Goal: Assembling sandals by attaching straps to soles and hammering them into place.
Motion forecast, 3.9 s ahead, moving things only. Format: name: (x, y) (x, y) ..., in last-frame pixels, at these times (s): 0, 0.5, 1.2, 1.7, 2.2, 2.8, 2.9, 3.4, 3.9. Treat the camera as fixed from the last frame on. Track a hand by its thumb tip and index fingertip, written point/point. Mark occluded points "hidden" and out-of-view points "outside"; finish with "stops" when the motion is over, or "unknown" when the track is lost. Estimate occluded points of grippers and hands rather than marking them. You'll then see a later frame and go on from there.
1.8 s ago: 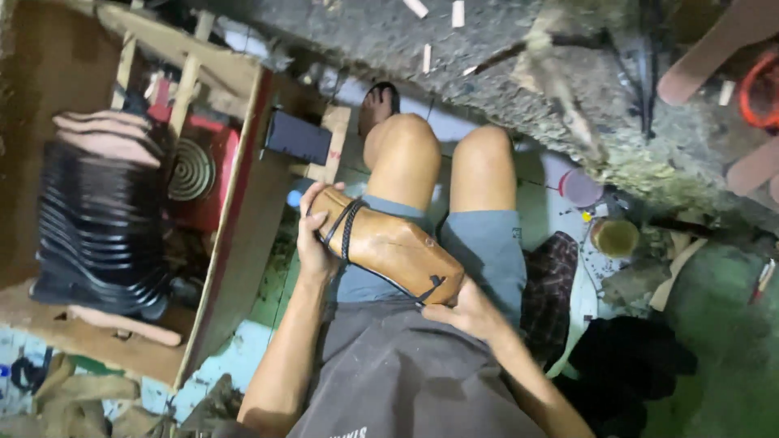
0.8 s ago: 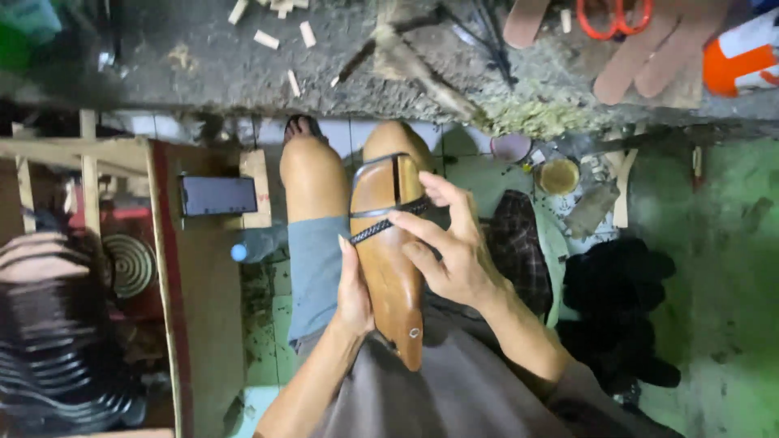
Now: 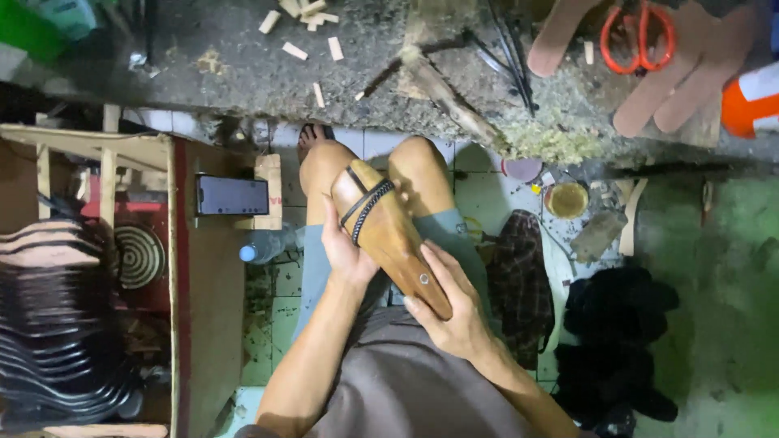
sandal on wooden shoe last: (387, 237) (376, 228) (424, 293) (438, 283) stops
thin black strap: (511, 55) (511, 55) (511, 55) (533, 19) (510, 78) (530, 232) (501, 218) (453, 242) (445, 280)
thin black strap: (502, 55) (502, 55) (502, 55) (524, 8) (458, 128) (521, 47) stops
left hand: (325, 196)/(381, 180) (319, 198)/(363, 182) (410, 240)/(442, 253) (411, 202)/(409, 196) (462, 87)/(462, 98) (487, 138)/(511, 81) (494, 204)/(519, 157) (422, 218)/(421, 220) (408, 304)/(405, 314)
right hand: (411, 296)/(425, 248) (395, 273)/(406, 237) (491, 153)/(487, 152) (515, 58)/(519, 46) (505, 149)/(508, 149) (535, 303)/(546, 309) (516, 296)/(526, 301) (492, 277)/(483, 286) (462, 296)/(465, 313)

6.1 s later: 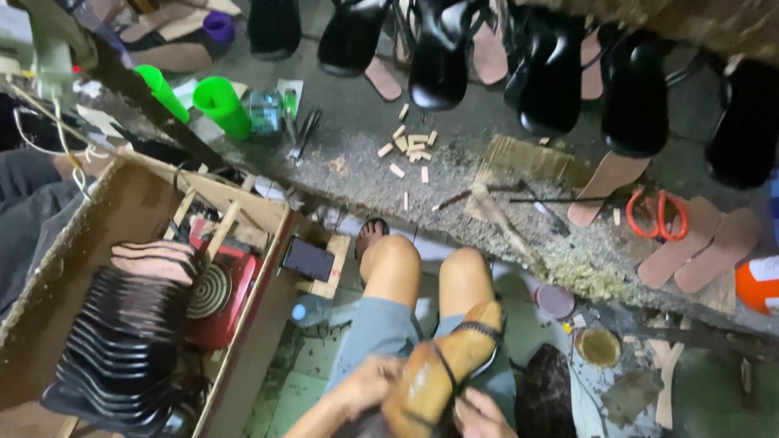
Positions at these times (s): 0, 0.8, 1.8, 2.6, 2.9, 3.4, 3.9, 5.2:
sandal on wooden shoe last: (441, 371) (441, 286) (444, 285) (453, 279) (428, 242) (409, 269) (450, 274) (460, 274)
thin black strap: (448, 371) (427, 287) (425, 288) (431, 278) (432, 292) (438, 295) (442, 267) (444, 280)
left hand: (400, 388)/(397, 385) (417, 315)/(417, 282) (413, 313)/(426, 291) (425, 312)/(425, 290) (445, 354)/(439, 318) (417, 306)/(447, 271) (442, 300)/(452, 290) (448, 303)/(451, 281)
right hand: (458, 400)/(461, 380) (422, 309)/(419, 316) (423, 321)/(420, 319) (426, 308)/(428, 321) (443, 300)/(456, 312) (434, 311)/(441, 315) (457, 319)/(474, 323) (448, 317)/(441, 313)

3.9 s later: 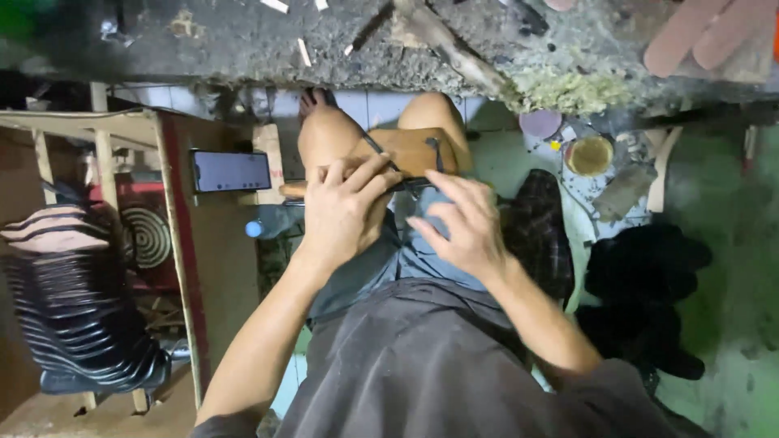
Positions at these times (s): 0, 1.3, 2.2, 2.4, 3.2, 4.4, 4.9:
sandal on wooden shoe last: (387, 158) (405, 149) (371, 151) (366, 147) (369, 145) (336, 221) (340, 227)
wooden-handled hammer: (448, 43) (448, 43) (409, 45) (466, 155) (416, 186) (472, 10) (472, 10)
thin black strap: (377, 148) (394, 156) (379, 148) (376, 143) (373, 133) (330, 217) (347, 240)
left hand: (388, 192)/(397, 175) (398, 192)/(396, 161) (386, 183)/(383, 121) (374, 174)/(367, 126) (386, 190)/(358, 135) (289, 235)/(250, 212) (273, 184)/(280, 136)
right hand: (412, 210)/(434, 207) (409, 201)/(401, 196) (414, 68)/(421, 54) (426, 144)/(431, 130) (425, 206)/(444, 225) (392, 222)/(386, 204) (388, 270)/(396, 224)

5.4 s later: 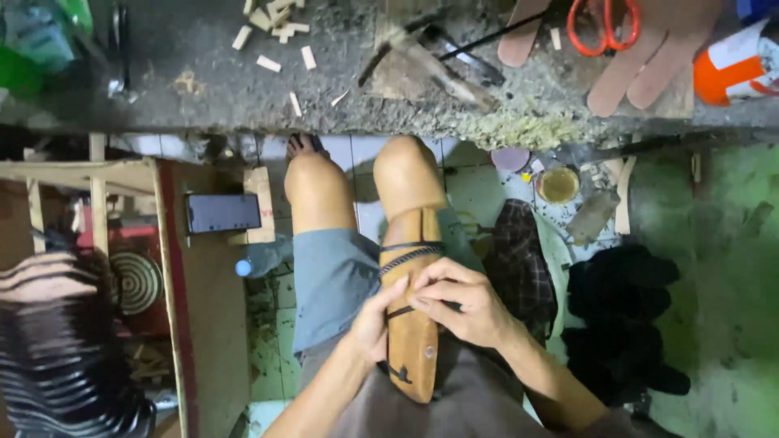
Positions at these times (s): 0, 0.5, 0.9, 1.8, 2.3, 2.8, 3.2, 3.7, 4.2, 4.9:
sandal on wooden shoe last: (411, 304) (414, 290) (413, 288) (414, 285) (414, 285) (414, 285) (414, 255) (394, 208) (393, 204) (382, 175)
thin black strap: (402, 311) (419, 288) (413, 288) (407, 283) (407, 283) (407, 283) hidden hidden hidden hidden
thin black strap: (493, 36) (493, 36) (480, 12) (400, 233) (418, 245) (402, 249) (424, 235) (391, 232) (391, 235) (384, 205)
left hand: (401, 276)/(423, 281) (403, 272)/(417, 273) (383, 262)/(388, 263) (379, 217)/(380, 224) (375, 252)/(378, 267) (389, 264)/(378, 249) (405, 275)/(401, 228) (382, 252)/(379, 213) (383, 244)/(385, 223) (376, 226)/(375, 201)
right hand: (415, 297)/(412, 293) (464, 127)/(454, 129) (502, 35)/(498, 22) (434, 246)/(428, 239) (464, 249)/(466, 254) (404, 265)/(398, 252) (440, 252)/(437, 247) (401, 243)/(400, 252) (397, 239)/(396, 250) (387, 214)/(387, 224)

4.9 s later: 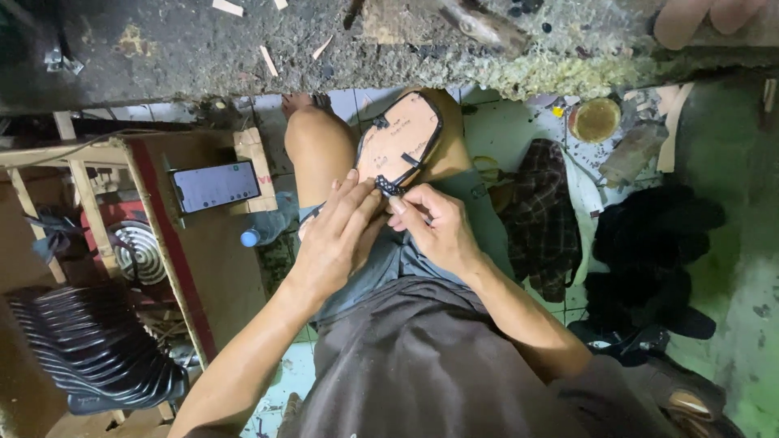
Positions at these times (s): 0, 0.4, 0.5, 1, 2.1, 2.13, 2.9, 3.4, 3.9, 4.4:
sandal on wooden shoe last: (387, 161) (378, 149) (373, 150) (362, 184) (390, 202) (391, 203) (403, 199) (368, 184) (346, 188) (344, 180)
thin black strap: hidden hidden hidden hidden (372, 230) (373, 231) (345, 201) (325, 180) (313, 187) (309, 182)
thin black strap: (392, 192) (382, 177) (375, 176) (351, 182) (397, 224) (398, 225) (388, 223) (341, 192) (339, 202) (345, 187)
left hand: (384, 217)/(381, 192) (374, 205)/(368, 176) (370, 206)/(360, 175) (375, 225)/(338, 181) (381, 268)/(359, 172) (383, 268)/(361, 172) (372, 230)/(388, 202) (323, 209)/(343, 184) (339, 226)/(331, 182) (337, 221)/(334, 185)
right hand: (396, 205)/(396, 215) (387, 187)/(393, 194) (381, 186)/(387, 195) (371, 198)/(372, 206) (430, 263)/(429, 293) (433, 263)/(431, 294) (396, 248)/(393, 276) (346, 212)/(349, 236) (352, 228)/(350, 243) (356, 216)/(353, 226)

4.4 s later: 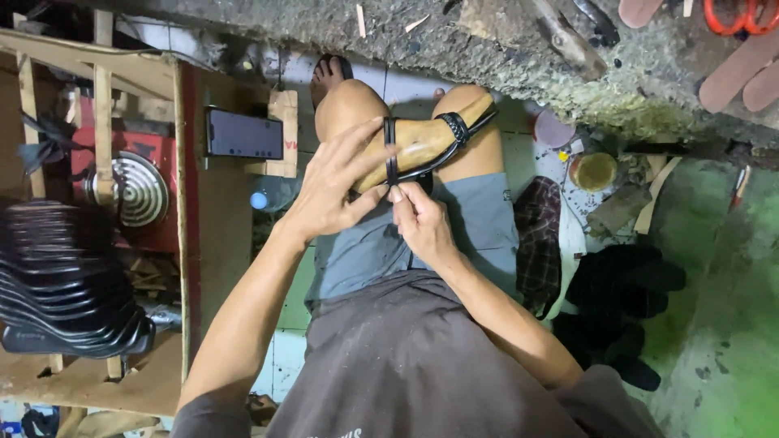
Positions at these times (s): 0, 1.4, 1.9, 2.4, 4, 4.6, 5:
sandal on wooden shoe last: (411, 146) (422, 169) (448, 152) (454, 152) (427, 196) (401, 215) (375, 183)
wooden-handled hammer: (564, 36) (564, 36) outside (447, 190) (453, 228) (572, 43) (572, 43)
thin black strap: (386, 136) (398, 177) (419, 143) (421, 155) hidden (395, 207) (376, 132)
thin black strap: (393, 161) (406, 171) (426, 143) (428, 153) hidden (398, 189) (373, 123)
left hand: (386, 189)/(398, 151) (408, 202)/(395, 166) (425, 165)/(424, 130) (424, 121)/(434, 130) (420, 160)/(408, 144) (372, 190)/(416, 174) (335, 152)/(395, 132)
right hand: (398, 191)/(390, 201) (394, 122)/(398, 124) (531, 14)/(550, 7) (455, 223)/(459, 203) (460, 243)/(471, 238) (486, 146)/(490, 143) (413, 233)/(405, 232)

